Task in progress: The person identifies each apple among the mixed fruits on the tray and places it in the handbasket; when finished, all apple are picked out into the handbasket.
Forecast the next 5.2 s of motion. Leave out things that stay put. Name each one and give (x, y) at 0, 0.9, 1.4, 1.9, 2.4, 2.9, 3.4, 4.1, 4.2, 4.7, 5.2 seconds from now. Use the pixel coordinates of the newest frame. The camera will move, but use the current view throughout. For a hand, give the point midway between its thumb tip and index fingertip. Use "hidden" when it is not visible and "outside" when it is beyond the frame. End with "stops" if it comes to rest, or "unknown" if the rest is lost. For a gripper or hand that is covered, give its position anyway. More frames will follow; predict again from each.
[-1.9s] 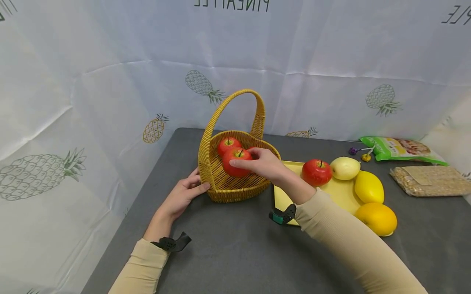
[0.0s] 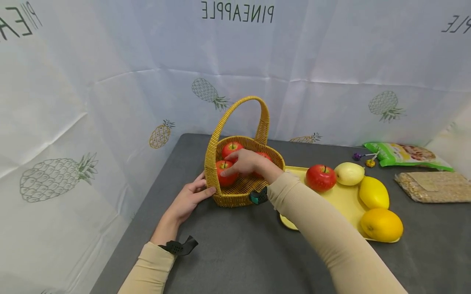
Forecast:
right hand: (222, 168) (222, 170) (233, 171) (242, 170) (264, 166) (286, 169) (306, 165) (327, 165) (329, 166) (330, 170) (324, 170)

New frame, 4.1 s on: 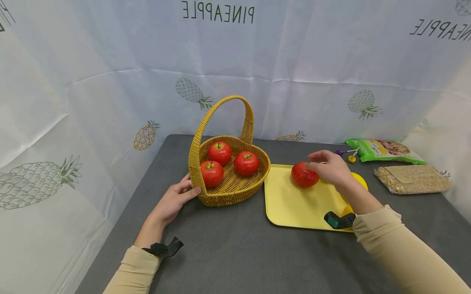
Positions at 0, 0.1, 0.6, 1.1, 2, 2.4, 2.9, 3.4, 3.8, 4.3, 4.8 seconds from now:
red apple: (305, 175) (305, 175) (305, 175) (305, 174) (295, 176) (292, 176) (287, 176) (284, 170) (281, 163) (272, 159) (262, 161)
right hand: (309, 162) (311, 163) (312, 166) (307, 167) (297, 170) (294, 172) (290, 173) (289, 167) (286, 159) (278, 155) (267, 157)

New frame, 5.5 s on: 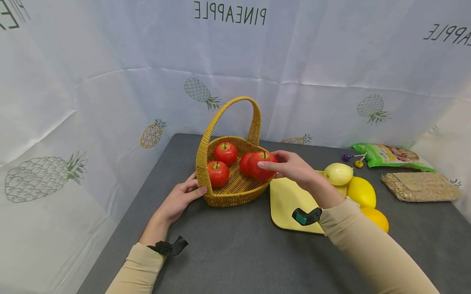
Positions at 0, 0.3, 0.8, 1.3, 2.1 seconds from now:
red apple: (263, 167) (258, 169) (248, 174) (242, 178) (237, 183)
right hand: (264, 162) (258, 163) (248, 168) (240, 174) (238, 179)

